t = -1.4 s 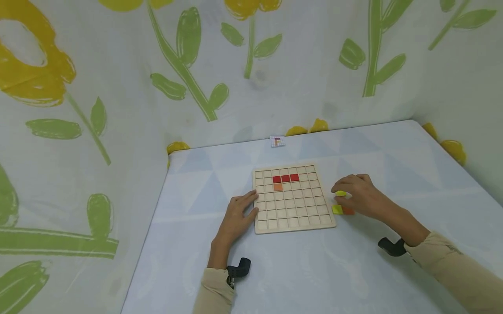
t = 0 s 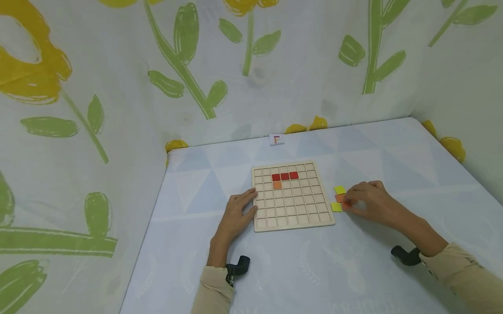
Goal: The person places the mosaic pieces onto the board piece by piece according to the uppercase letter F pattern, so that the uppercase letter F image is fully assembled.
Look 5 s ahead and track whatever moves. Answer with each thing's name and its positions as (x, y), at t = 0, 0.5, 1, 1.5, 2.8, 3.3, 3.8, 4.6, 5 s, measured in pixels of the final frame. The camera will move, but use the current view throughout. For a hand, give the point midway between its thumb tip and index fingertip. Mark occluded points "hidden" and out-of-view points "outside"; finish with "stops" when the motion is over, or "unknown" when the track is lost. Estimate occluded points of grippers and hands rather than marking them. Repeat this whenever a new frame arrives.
orange square tile: (347, 206) (334, 198) (319, 192) (309, 189) (292, 190) (285, 191) (280, 191) stops
right hand: (346, 210) (334, 202) (318, 196) (308, 192) (291, 193) (283, 194) (278, 196) (276, 195) (282, 195)

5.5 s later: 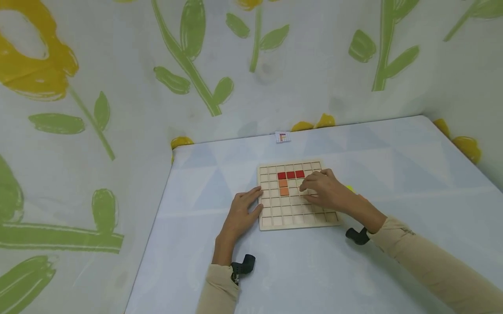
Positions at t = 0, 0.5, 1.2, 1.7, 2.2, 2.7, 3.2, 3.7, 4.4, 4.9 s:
orange square tile: (359, 199) (359, 199) (359, 199) (359, 199) (360, 199) (361, 199) (357, 196) (350, 193) (337, 193) (330, 193)
right hand: (302, 196) (317, 198) (337, 201) (347, 201) (358, 204) (361, 203) (355, 202) (346, 199) (337, 197) (329, 196)

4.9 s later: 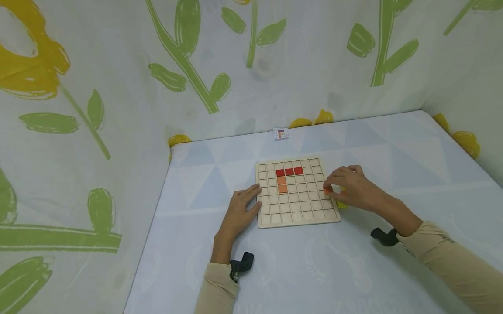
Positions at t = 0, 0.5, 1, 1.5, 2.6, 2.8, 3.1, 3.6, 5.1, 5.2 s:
orange square tile: (328, 190) (319, 188) (311, 189) (303, 189) (287, 193) (285, 194) stops
right hand: (327, 193) (317, 191) (310, 193) (302, 193) (283, 197) (281, 198) (280, 199) (280, 200) (332, 195) (336, 196)

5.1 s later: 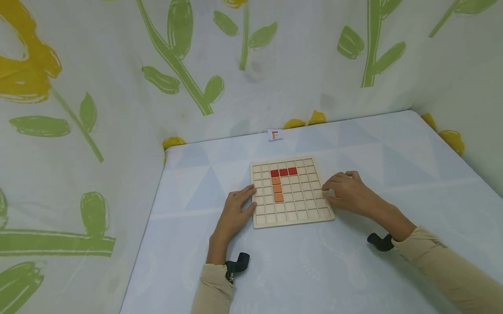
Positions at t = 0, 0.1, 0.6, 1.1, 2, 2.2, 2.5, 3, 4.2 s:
orange square tile: hidden hidden (340, 192) (341, 193) (329, 192) (323, 193) (310, 195) (292, 199) (280, 205)
right hand: (325, 195) (329, 195) (338, 195) (340, 197) (328, 197) (322, 197) (309, 199) (289, 204) (277, 208)

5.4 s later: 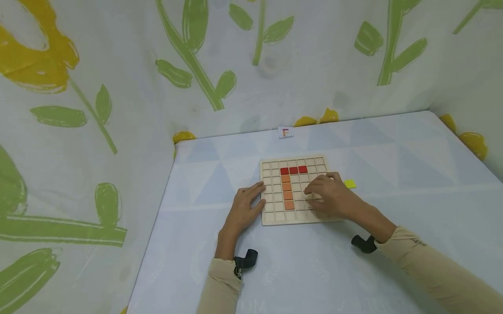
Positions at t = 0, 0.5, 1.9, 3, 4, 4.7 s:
yellow square tile: hidden hidden (339, 193) (308, 185) (296, 186) (297, 186)
right hand: (306, 200) (330, 194) (341, 196) (308, 186) (298, 186) (325, 187)

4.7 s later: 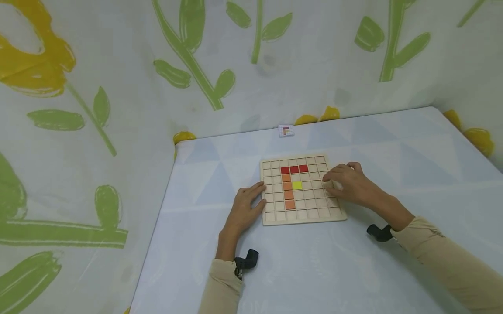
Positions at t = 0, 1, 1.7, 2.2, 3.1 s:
yellow square tile: hidden (350, 183) (331, 182) (318, 182) (308, 183)
right hand: (325, 186) (349, 185) (331, 182) (316, 184) (305, 185)

